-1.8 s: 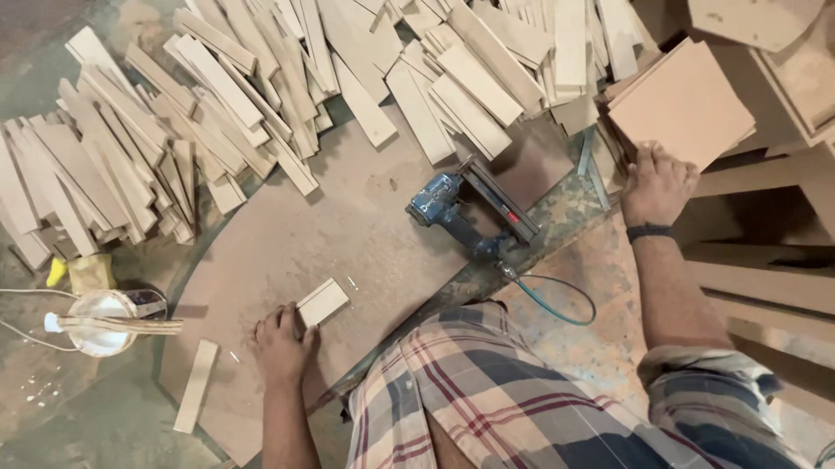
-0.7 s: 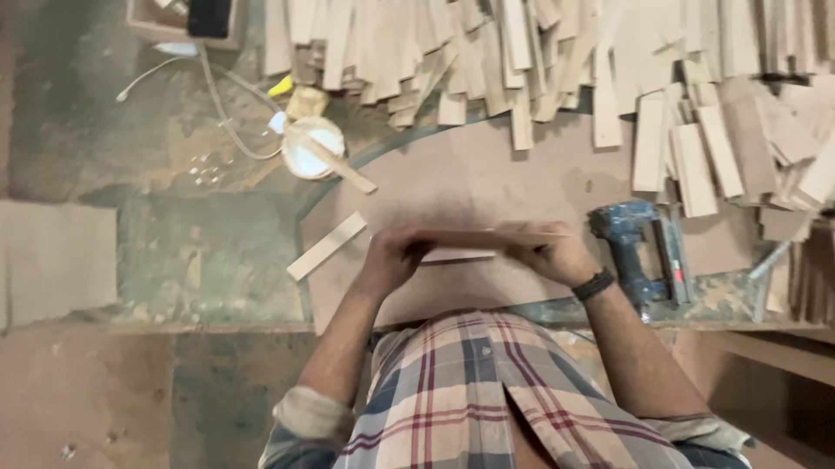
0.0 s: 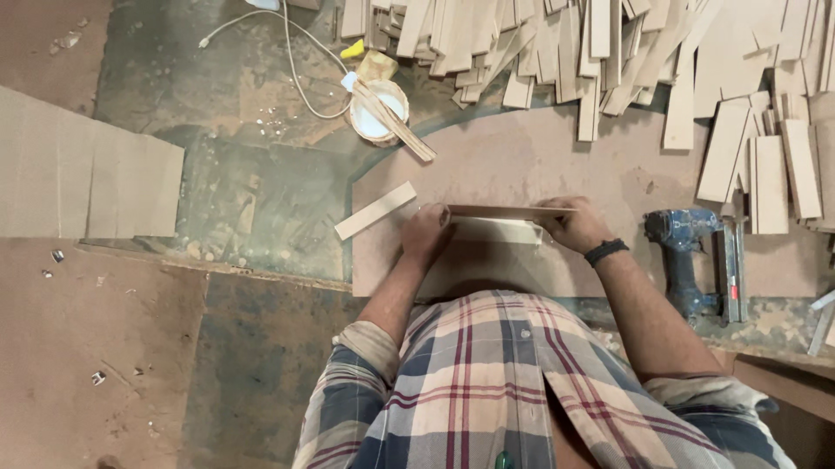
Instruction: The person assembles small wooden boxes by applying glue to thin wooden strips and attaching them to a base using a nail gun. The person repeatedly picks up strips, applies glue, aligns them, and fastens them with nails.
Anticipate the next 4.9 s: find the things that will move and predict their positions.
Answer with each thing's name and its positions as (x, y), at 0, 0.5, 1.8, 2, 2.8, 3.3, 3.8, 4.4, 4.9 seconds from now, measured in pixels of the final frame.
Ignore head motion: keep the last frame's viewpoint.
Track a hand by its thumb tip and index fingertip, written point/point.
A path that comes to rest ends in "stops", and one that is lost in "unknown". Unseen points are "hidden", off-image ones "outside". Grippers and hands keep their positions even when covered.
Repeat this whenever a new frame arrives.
pale grooved wooden strip: (374, 211) (374, 211) (374, 211) (392, 211) (551, 230) (589, 226) (559, 229) (602, 235) (602, 256)
left hand: (451, 218)/(446, 216) (457, 220)/(449, 211) (439, 227)/(428, 217) (387, 235)/(366, 207) (516, 257)/(503, 219) (443, 225)/(432, 194) (458, 222)/(452, 211) (454, 224)/(448, 210) (476, 224)/(469, 215)
right hand: (541, 220)/(534, 210) (539, 217)/(536, 209) (556, 228)/(563, 209) (594, 263)/(600, 253) (523, 255)/(513, 230) (582, 233)/(603, 201) (549, 228)/(566, 197) (582, 232)/(589, 213) (589, 254)/(567, 251)

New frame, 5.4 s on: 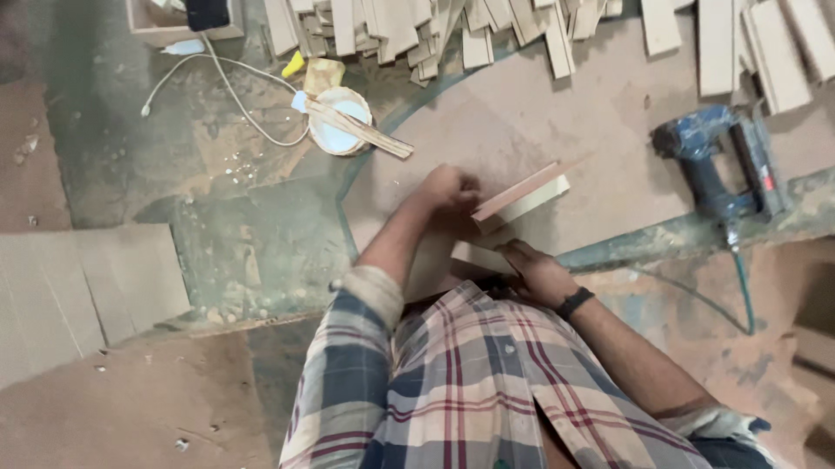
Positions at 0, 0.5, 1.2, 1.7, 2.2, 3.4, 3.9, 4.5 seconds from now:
square brown base panel: (522, 189) (551, 203) (543, 202) (508, 202) (465, 203) hidden (449, 203) hidden
pale grooved wooden strip: (527, 203) (546, 222) (538, 220) (512, 215) (475, 212) hidden (476, 226) (476, 226)
pale grooved wooden strip: (488, 259) (498, 260) (478, 257) (452, 266) (479, 245) (585, 178) (498, 166) (505, 159)
left hand: (480, 198)/(482, 192) (500, 217)/(497, 204) (495, 218)/(493, 205) (471, 215)/(468, 203) (441, 202)/(437, 195) (547, 206)/(536, 156) (438, 211)/(427, 193) (453, 192)/(456, 180)
right hand: (509, 279)/(498, 247) (504, 283)/(514, 255) (480, 290)/(480, 264) (463, 291)/(463, 265) (507, 268)/(500, 249) (549, 210)/(548, 158) (525, 177)/(489, 167) (521, 168)/(487, 167)

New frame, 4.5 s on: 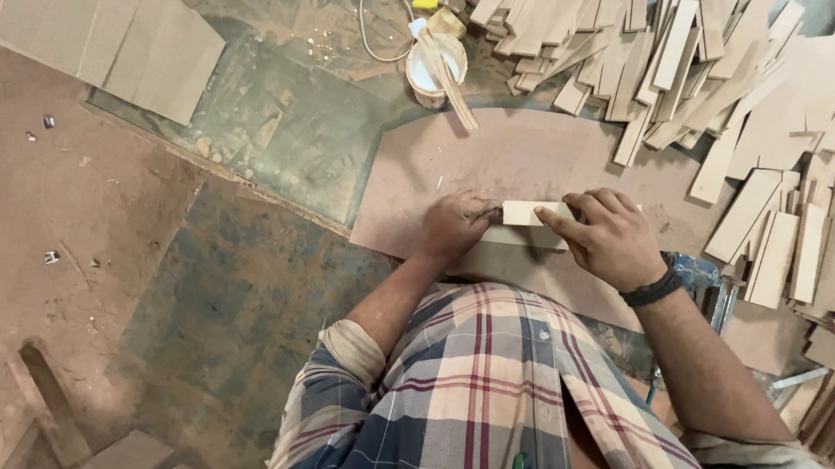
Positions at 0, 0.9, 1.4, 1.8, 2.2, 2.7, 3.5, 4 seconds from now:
pale grooved wooden strip: (524, 237) (524, 237) (524, 237) (524, 237) (524, 237) (524, 237) (524, 237) (506, 241)
pale grooved wooden strip: (555, 215) (546, 223) (545, 213) (543, 223) (554, 233) (558, 230) (550, 221) (512, 219)
left hand: (491, 213)/(499, 206) (488, 220)/(496, 213) (482, 212)/(495, 204) (491, 217)/(500, 214) (494, 228)/(502, 222) (497, 229)/(503, 222) (488, 216)/(491, 211) (401, 216)/(405, 205)
right hand: (562, 231)/(537, 211) (558, 240)/(532, 221) (569, 231)/(533, 209) (565, 244)/(530, 221) (575, 242)/(544, 235) (578, 249)/(548, 233) (571, 243)/(551, 215) (541, 248)/(558, 229)

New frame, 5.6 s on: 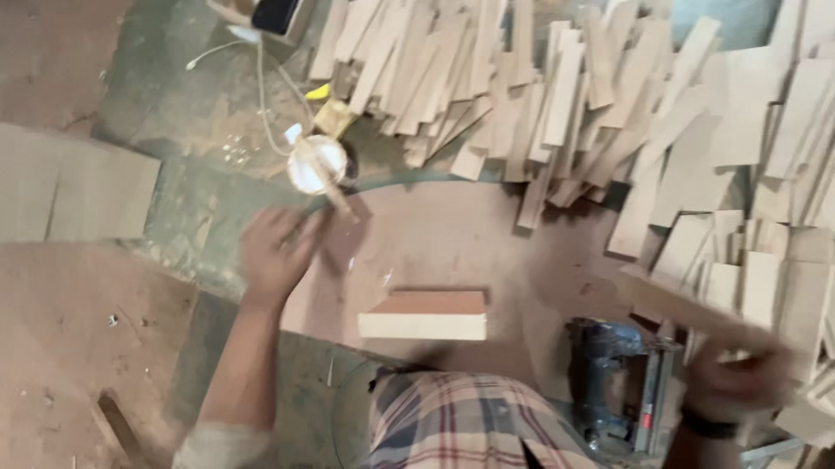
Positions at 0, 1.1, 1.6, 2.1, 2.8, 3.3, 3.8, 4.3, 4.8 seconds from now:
pale grooved wooden strip: (423, 326) (423, 326) (423, 326) (423, 326) (423, 326) (423, 326) (517, 245) stops
pale wooden side strip: (691, 313) (619, 330) (602, 264) (608, 221) (613, 235) (605, 238) (601, 236) (590, 243) (596, 246)
pale wooden side strip: hidden (346, 160) (380, 287) (409, 255) (438, 255) (447, 247) (455, 243) (450, 240) (456, 244)
left hand: (314, 230)/(305, 223) (329, 157)/(310, 145) (401, 288)/(390, 269) (428, 273)/(419, 245) (450, 272)/(451, 245) (455, 268)/(452, 242) (456, 264)/(457, 230) (450, 262)/(453, 227) (451, 270)/(450, 230)
right hand: (716, 315)/(733, 313) (608, 331)/(621, 311) (574, 271)/(581, 251) (569, 243)/(575, 236) (566, 252)/(575, 253) (560, 255)/(566, 250) (550, 263)/(563, 258) (542, 265)/(552, 262) (554, 277)/(562, 271)

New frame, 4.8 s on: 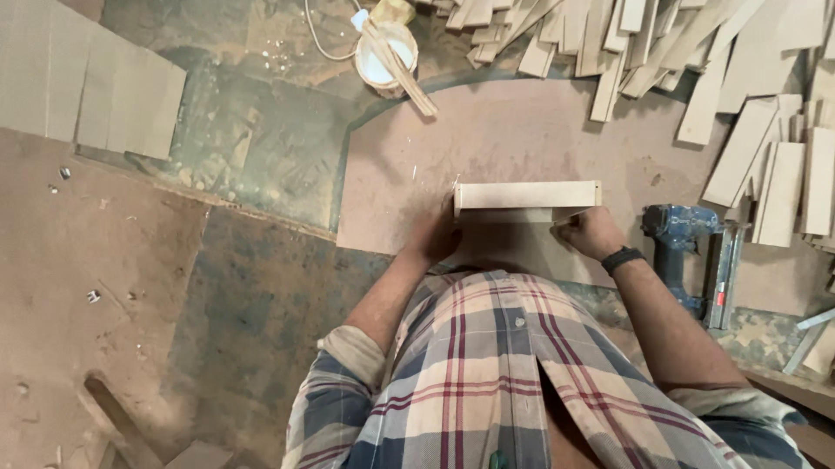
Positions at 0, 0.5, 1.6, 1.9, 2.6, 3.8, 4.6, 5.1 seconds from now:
square brown base panel: hidden (517, 221) (543, 151) (545, 152) hidden (546, 150) (593, 177) (596, 179)
pale grooved wooden strip: (506, 216) (513, 233) hidden hidden hidden hidden hidden hidden
pale grooved wooden strip: (527, 195) (537, 187) (628, 141) (674, 132) (832, 128) (834, 142) (634, 126) (616, 135)
pale wooden side strip: (596, 195) (590, 219) (550, 226) (551, 227) hidden hidden hidden hidden
pale wooden side strip: (458, 201) (455, 197) hidden hidden hidden hidden (602, 133) (604, 137)
blue pneumatic nail gun: (689, 255) (689, 255) (689, 255) (689, 255) (689, 255) (622, 301) (661, 329) (666, 334)
left hand: (454, 228)/(452, 187) (466, 221)/(467, 198) (518, 228)/(529, 194) (530, 226)/(544, 211) (514, 224)/(519, 217) (530, 228)/(539, 217) (590, 254)/(608, 238) (595, 260)/(620, 239)
right hand: (556, 229)/(563, 223) (564, 245)/(575, 229) (562, 217)/(585, 198) (568, 232)/(569, 214) (553, 234)/(546, 212) (628, 284)/(617, 305) (679, 329)/(651, 357) (689, 341)/(659, 370)

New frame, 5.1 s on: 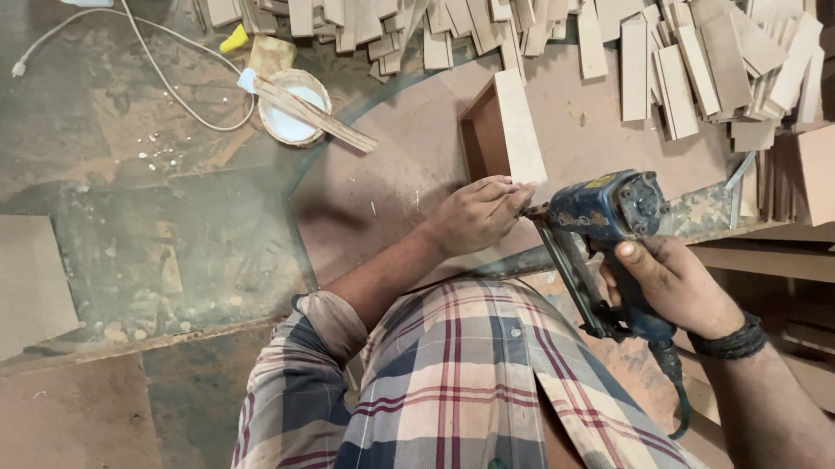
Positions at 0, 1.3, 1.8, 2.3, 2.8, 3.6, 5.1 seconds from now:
square brown base panel: (489, 141) (489, 135) (484, 139) (485, 133) (482, 142) (489, 131) (422, 162)
pale grooved wooden strip: (521, 133) (522, 132) (515, 138) (512, 132) (509, 138) (516, 126) (478, 140)
pale wooden side strip: (478, 99) (480, 97) (477, 102) (476, 98) (474, 106) (479, 94) (401, 102)
blue pneumatic nail gun: (603, 248) (620, 240) (617, 251) (615, 248) (615, 260) (619, 240) (569, 178)
left hand: (520, 211)/(532, 184) (531, 210)/(531, 206) (535, 208)/(540, 191) (537, 207)/(547, 186) (535, 212)/(545, 198) (540, 202)/(555, 170) (404, 234)/(362, 190)
right hand: (621, 244)/(610, 278) (645, 234)/(622, 259) (640, 252)/(612, 255) (631, 248)/(614, 259) (632, 263)/(616, 284) (641, 234)/(623, 268) (488, 177)/(480, 164)

